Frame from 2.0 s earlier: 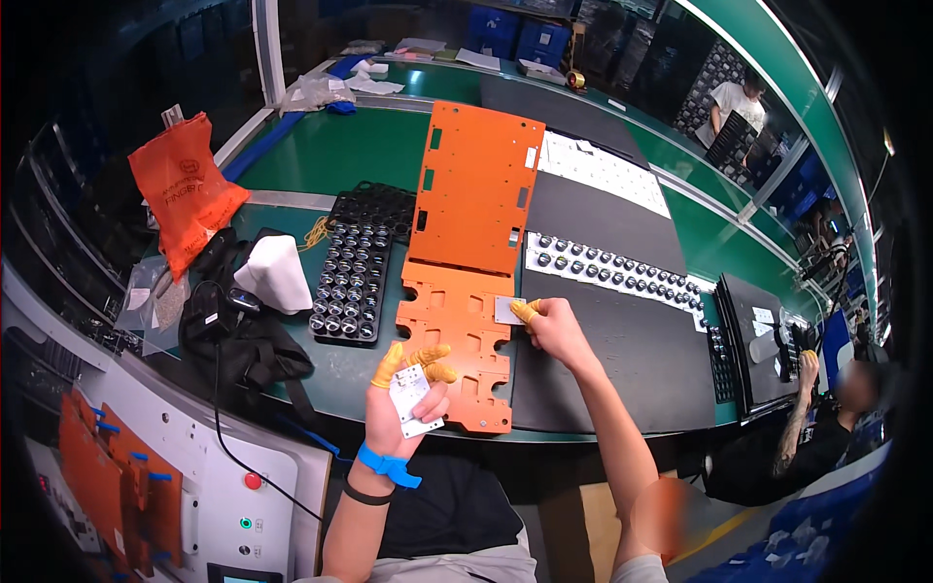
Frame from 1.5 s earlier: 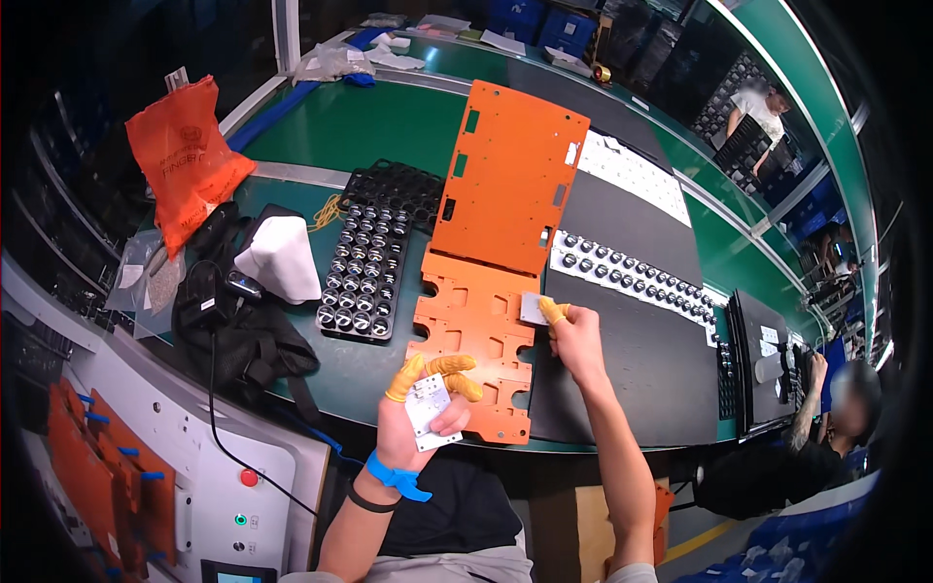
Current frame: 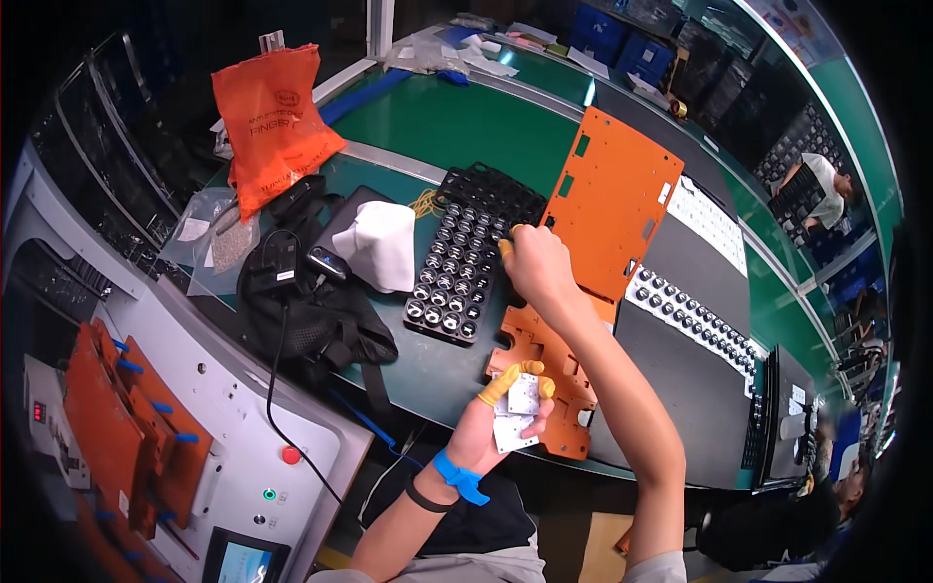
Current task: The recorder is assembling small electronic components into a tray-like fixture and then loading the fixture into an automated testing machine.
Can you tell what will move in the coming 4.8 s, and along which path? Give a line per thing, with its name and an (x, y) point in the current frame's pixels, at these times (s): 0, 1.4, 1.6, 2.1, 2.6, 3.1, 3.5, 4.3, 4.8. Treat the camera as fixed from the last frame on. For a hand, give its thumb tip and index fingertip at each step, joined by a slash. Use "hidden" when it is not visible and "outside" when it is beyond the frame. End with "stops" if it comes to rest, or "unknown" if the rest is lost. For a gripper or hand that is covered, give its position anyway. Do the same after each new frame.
small white circuit board: (520, 394) (527, 402) (529, 406) (530, 412) (534, 421) (531, 419) (540, 428) (520, 444) (529, 442)
small white circuit board: (515, 433) (516, 441) (515, 442) hidden hidden hidden (527, 471) (502, 479) hidden
round black knob: hidden (554, 410) (554, 404) (554, 404) (555, 413) (552, 419) (553, 432) (532, 451) (542, 443)
left hand: (505, 367)/(539, 369) (508, 372)/(549, 375) (514, 378)/(552, 379) (540, 396)/(555, 380) (556, 407)/(569, 386) (542, 406)/(557, 393) (513, 387)/(564, 398) (503, 400)/(543, 418) (513, 396)/(546, 406)
right hand: (508, 248)/(515, 248) (560, 425)/(552, 397) (559, 418)/(550, 398) (560, 412)/(556, 403) (555, 427)/(566, 409) (563, 438)/(569, 418) (565, 458)/(576, 428) (553, 459)/(556, 451) (555, 449)/(558, 438)

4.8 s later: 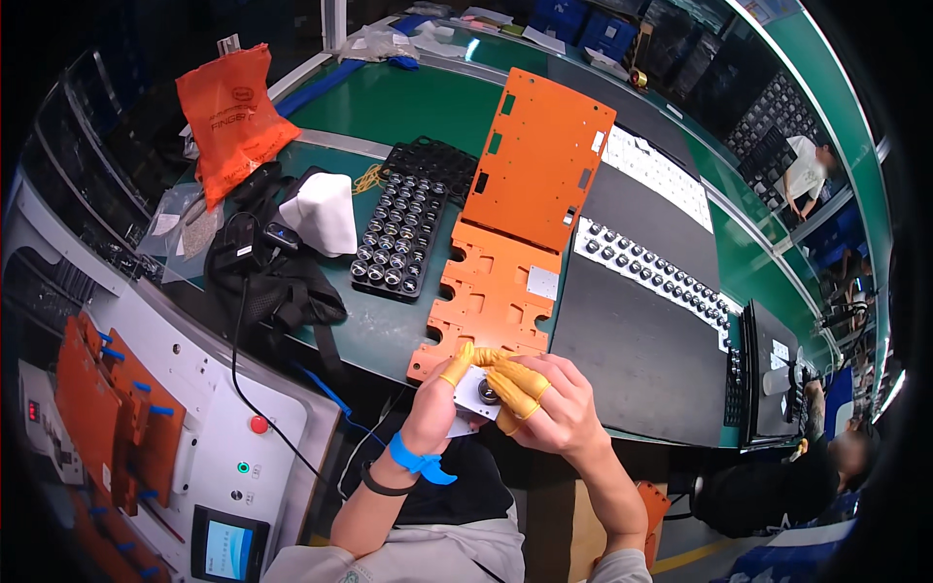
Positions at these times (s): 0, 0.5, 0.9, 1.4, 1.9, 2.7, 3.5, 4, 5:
small white circuit board: (477, 391) (565, 358) (553, 324) (537, 323) hidden hidden (536, 319) stops
small white circuit board: hidden (478, 377) (454, 352) (434, 344) (384, 340) (356, 356) (427, 369) (457, 387) (464, 395)
small white circuit board: hidden hidden hidden hidden (396, 391) (372, 409) (420, 422) (442, 433) (442, 442)
round black knob: hidden hidden hidden hidden hidden hidden (457, 366) (477, 373) (478, 390)
left hand: (457, 345)/(494, 356) (446, 337)/(491, 340) (419, 317)/(473, 320) (401, 315)/(454, 324) (361, 324)/(397, 315) (335, 342)/(376, 338) (395, 358)/(442, 340) (430, 382)/(467, 355) (436, 384)/(474, 375)
right hand: (503, 396)/(500, 381) (560, 341)/(572, 329) (561, 322)/(568, 342) (543, 326)/(558, 348) (459, 253)/(468, 241) (444, 191)/(446, 188) (469, 375)/(466, 348) (487, 388)/(482, 355) (482, 410)/(482, 378)

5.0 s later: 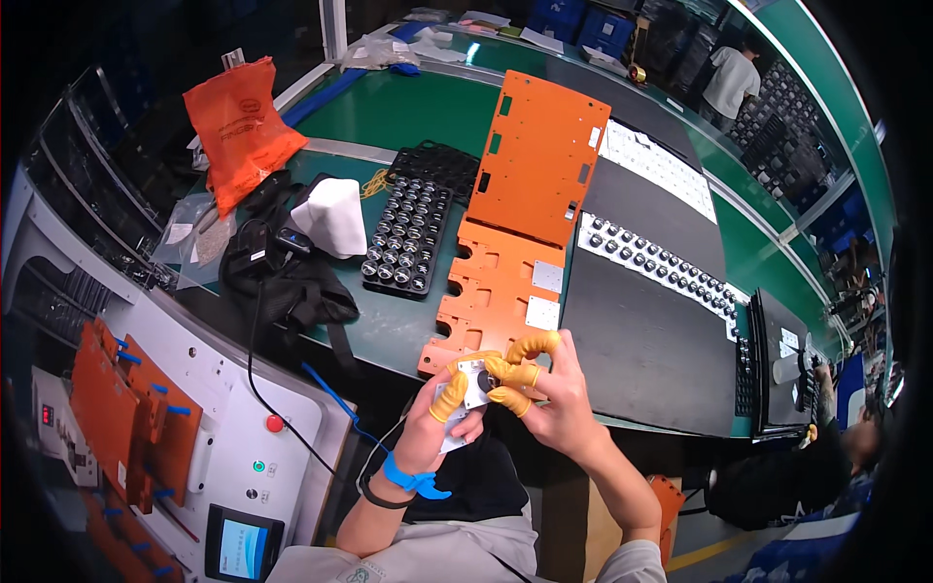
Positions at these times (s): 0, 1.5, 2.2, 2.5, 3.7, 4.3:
small white circuit board: (472, 383) (541, 357) hidden hidden (535, 354) (535, 354)
small white circuit board: hidden (463, 394) (393, 385) (367, 389) (430, 396) (441, 400)
small white circuit board: (453, 433) (456, 429) (396, 417) (372, 424) (426, 433) hidden
round black knob: hidden hidden hidden (410, 281) (450, 391) (452, 398)
left hand: (446, 376)/(483, 367) (451, 360)/(509, 374) (385, 365)/(410, 355) (350, 375)/(377, 369) (402, 384)/(452, 359) (422, 393)/(458, 357)
right hand: (491, 401)/(490, 368) (545, 359)/(544, 382) (475, 303)/(498, 296) (420, 283)/(434, 270) (463, 401)/(453, 377) (461, 412)/(467, 386)

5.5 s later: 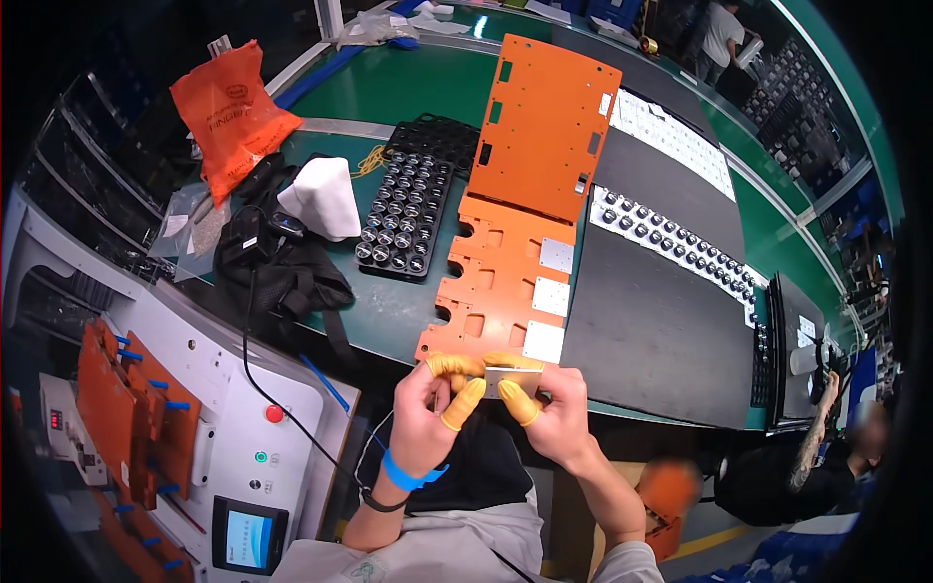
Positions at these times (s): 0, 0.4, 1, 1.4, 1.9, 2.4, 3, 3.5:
small white circuit board: (512, 382) (460, 374) (449, 317) (455, 317) (447, 317) stops
left hand: (484, 388)/(469, 360) (455, 368)/(441, 361) (438, 318)/(426, 318) (441, 320)/(431, 318) (420, 315)/(406, 305) (369, 343)/(390, 329) (446, 301)/(424, 308) (424, 291)/(422, 290)
right hand: (494, 388)/(493, 364) (496, 405)/(480, 367) (488, 416)/(477, 373) (415, 413)/(406, 377) (418, 242)/(431, 235) (409, 247)/(428, 235) (410, 244)/(425, 235) (412, 240)/(429, 230)

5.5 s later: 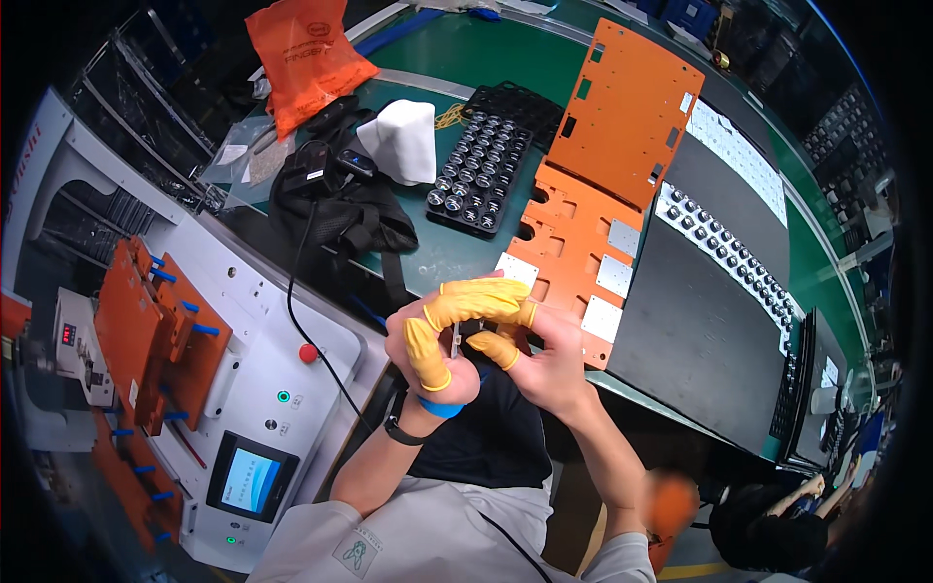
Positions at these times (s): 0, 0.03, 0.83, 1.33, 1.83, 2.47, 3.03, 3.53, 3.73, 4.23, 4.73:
small white circuit board: (456, 340) (458, 340) (491, 328) (582, 312) (523, 238) (534, 233) (535, 239) (538, 240) (540, 239) hidden hidden
round black knob: (471, 329) (471, 329) (495, 315) hidden hidden hidden hidden hidden hidden hidden hidden
left hand: (405, 325)/(490, 298) (407, 325)/(491, 299) (426, 328)/(464, 216) (547, 311)/(511, 248) (508, 241)/(490, 234) (510, 227)/(503, 226) (509, 237)/(502, 242) (509, 244)/(503, 250) (518, 234)/(512, 241) (544, 221)/(542, 227) (530, 230)/(531, 230)
right hand: (471, 340)/(480, 310) (472, 341)/(482, 312) (485, 357)/(496, 302) (546, 317)/(557, 280) (560, 322)/(565, 283) (567, 336)/(578, 299) (571, 327)/(576, 293) (673, 166)/(685, 144) (666, 132)/(686, 127) (692, 141)/(693, 129) (689, 143)/(687, 135)

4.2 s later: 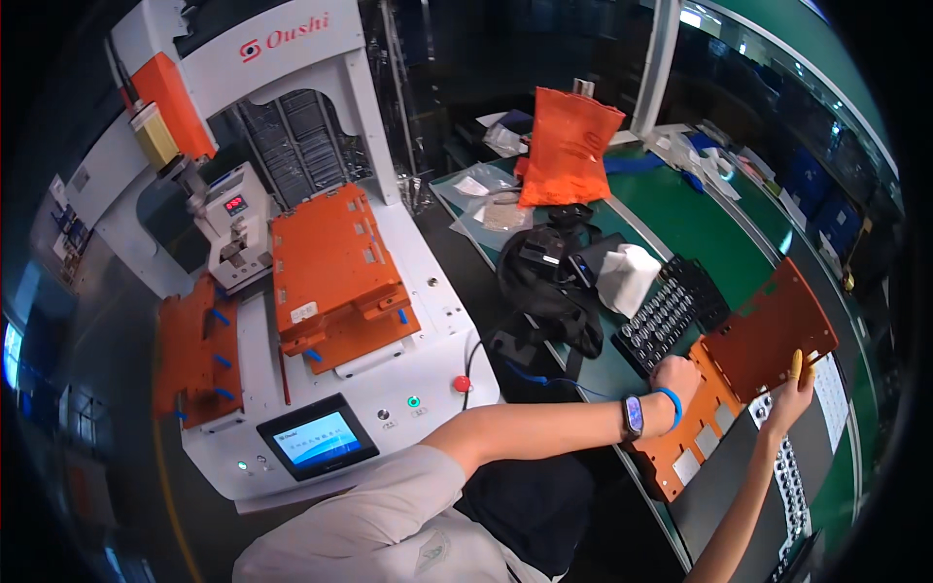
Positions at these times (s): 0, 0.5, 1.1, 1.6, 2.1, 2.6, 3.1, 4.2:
orange hinged fixture: (729, 372) (728, 384) (724, 399) (705, 416) (685, 413) (682, 417) (683, 417) (722, 420)
left hand: (675, 382)/(671, 385) (668, 384)/(668, 385) (662, 378)/(657, 378) (657, 377)/(650, 376) (617, 389)/(617, 380) (632, 452)/(624, 409) (634, 459)/(625, 419) (664, 412)/(665, 423)
right hand: (796, 362)/(801, 352) (794, 363)/(795, 357) (777, 396)/(777, 383) (727, 440)/(729, 422) (681, 476)/(699, 441) (668, 474)/(715, 456) (691, 448)/(720, 454) (674, 508)/(754, 504)

